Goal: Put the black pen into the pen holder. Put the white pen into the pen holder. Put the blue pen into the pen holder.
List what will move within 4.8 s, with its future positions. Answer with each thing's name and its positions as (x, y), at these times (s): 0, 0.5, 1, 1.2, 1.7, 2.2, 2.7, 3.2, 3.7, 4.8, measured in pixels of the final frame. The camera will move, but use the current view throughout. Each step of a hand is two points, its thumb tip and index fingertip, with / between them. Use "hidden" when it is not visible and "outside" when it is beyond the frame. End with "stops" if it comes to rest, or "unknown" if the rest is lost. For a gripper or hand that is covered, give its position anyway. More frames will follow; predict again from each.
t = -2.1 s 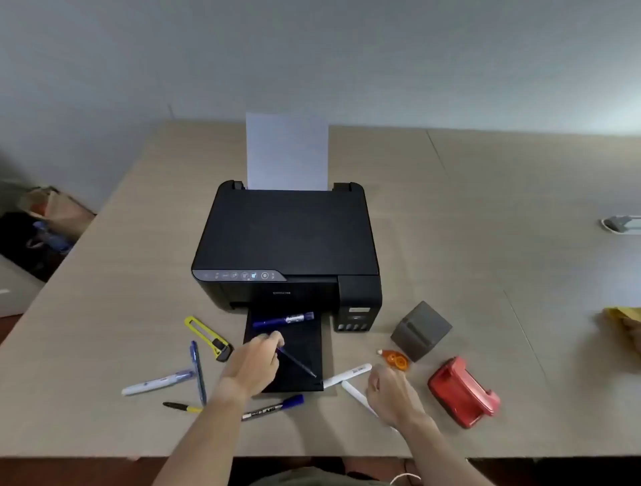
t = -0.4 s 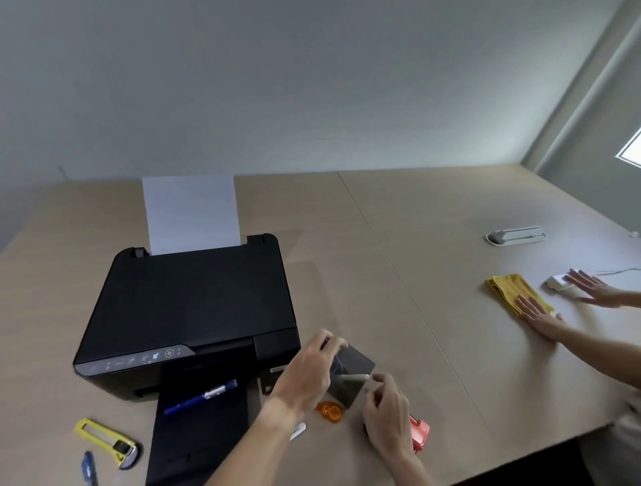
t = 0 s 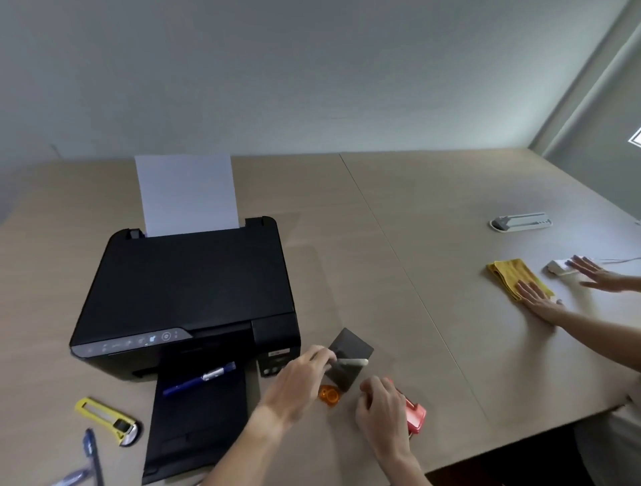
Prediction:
white pen with red end: (289, 418) (288, 420) (296, 433) (304, 441) (313, 409) (331, 346) (338, 356) stops
orange correction tape: (330, 395) (323, 392) (331, 426) (340, 422) (348, 345) (341, 358) hidden hidden hidden hidden
blue marker with white label: (199, 379) (199, 379) (199, 379) (199, 379) (199, 379) (199, 379) (199, 379) (200, 379) (205, 374) (292, 354)
black marker with blue cap: outside outside outside outside outside outside outside outside outside (347, 349)
left hand: (328, 361)/(335, 359) (260, 429)/(267, 419) (263, 429)/(285, 410) (274, 432)/(285, 423) (298, 401)/(302, 406) (321, 334)/(328, 335) (324, 365)/(331, 350) (185, 401)/(188, 396) (180, 398)/(171, 383) (284, 338)/(284, 342)
right hand: (366, 399)/(360, 397) (325, 420)/(313, 381) (321, 425)/(331, 406) (336, 435)/(334, 414) (348, 355)/(348, 344) (376, 346)/(369, 347) (351, 400)/(349, 405) (243, 479)/(232, 462) (250, 476)/(242, 473) (369, 346)/(365, 343)

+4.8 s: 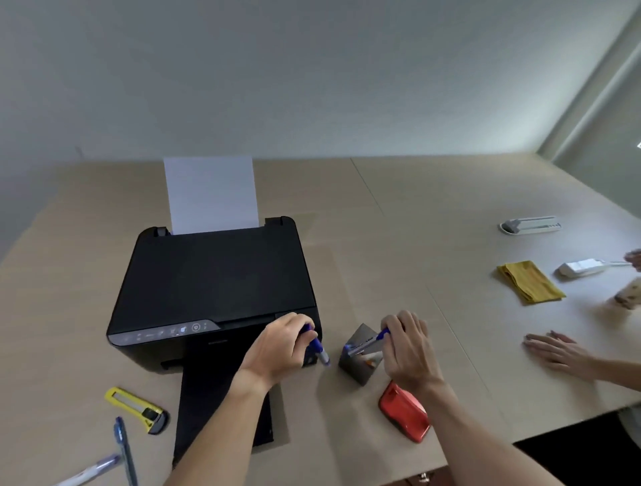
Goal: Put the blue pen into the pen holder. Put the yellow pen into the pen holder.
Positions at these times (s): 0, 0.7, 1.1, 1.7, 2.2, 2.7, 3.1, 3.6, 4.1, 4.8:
blue marker with white label: (316, 346) (354, 331) (354, 342) (354, 348) stops
black marker with blue cap: (369, 342) (384, 345) stops
blue ballpoint pen: (126, 453) (126, 453) (126, 453) (126, 453) (126, 453) (132, 452) (131, 451) (216, 373) (354, 338) (363, 334)
yellow and black pen: outside outside outside outside outside outside (199, 469) (296, 367) (384, 334) (369, 337)
left hand: (310, 329)/(310, 332) (356, 317)/(357, 314) (356, 322)/(361, 312) (183, 415)/(185, 423) outside/(120, 469) outside/(113, 468) (119, 461)/(125, 453) (207, 352)/(214, 327) (355, 315)/(357, 312) (373, 313)/(373, 311)
right hand: (390, 338)/(387, 335) (412, 341)/(398, 323) (403, 356)/(401, 351) (264, 400)/(261, 401) outside outside (217, 460)/(202, 462) (319, 375)/(305, 366) (421, 338)/(403, 328) (429, 357)/(405, 332)

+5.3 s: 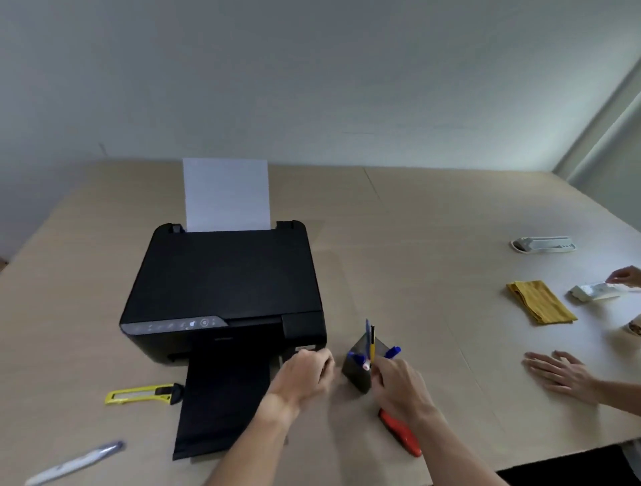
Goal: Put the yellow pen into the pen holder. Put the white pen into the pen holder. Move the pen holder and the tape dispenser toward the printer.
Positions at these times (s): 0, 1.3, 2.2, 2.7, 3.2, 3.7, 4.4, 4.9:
white marker with bluish cap: (75, 464) (83, 461) (125, 411) (291, 365) (347, 319) (362, 331) hidden hidden
yellow utility knife: (144, 394) (133, 400) (220, 392) (336, 362) (399, 345) (380, 355) hidden hidden
red hole punch: (403, 431) (403, 431) (403, 431) (403, 431) (403, 431) (403, 431) (405, 412) (397, 382)
left hand: (331, 358)/(329, 370) outside/(63, 481) (103, 384)/(109, 370) (302, 331)/(307, 323) (350, 297)/(356, 298) (371, 326)/(371, 327) (371, 368)/(388, 335) (374, 359)/(372, 332)
right hand: (379, 372)/(377, 378) (162, 433)/(162, 405) (256, 391)/(230, 379) (361, 362)/(350, 357) (422, 343)/(409, 332) (396, 351)/(398, 328) (422, 425)/(414, 405) unknown

